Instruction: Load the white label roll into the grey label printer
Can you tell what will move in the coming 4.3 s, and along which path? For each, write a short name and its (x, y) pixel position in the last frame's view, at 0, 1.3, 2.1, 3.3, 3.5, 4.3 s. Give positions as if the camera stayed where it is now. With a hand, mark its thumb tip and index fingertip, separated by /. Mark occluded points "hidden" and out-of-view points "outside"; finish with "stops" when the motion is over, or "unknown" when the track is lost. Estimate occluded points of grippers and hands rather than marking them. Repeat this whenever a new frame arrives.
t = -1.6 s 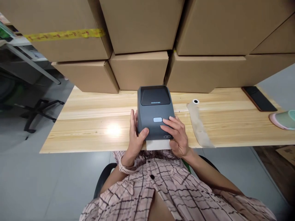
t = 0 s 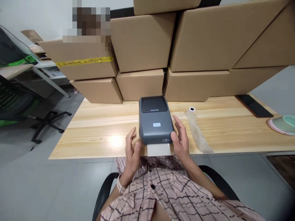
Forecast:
grey label printer: (155, 120) (155, 114) (154, 113) stops
large white label roll: hidden (153, 115) (181, 92) (174, 102) stops
small white label roll with loose strip: (191, 112) (191, 112) (191, 112) (167, 116) (153, 117) (151, 118)
left hand: (139, 142)/(138, 132) (143, 119)/(141, 107) (142, 120)/(143, 106) (142, 120)/(142, 106) (142, 120)/(142, 108) (146, 118)/(143, 107)
right hand: (170, 134)/(173, 119) (150, 104)/(143, 85) (181, 101)/(166, 76) (166, 120)/(156, 111) (150, 119)/(140, 110) (157, 134)/(152, 132)

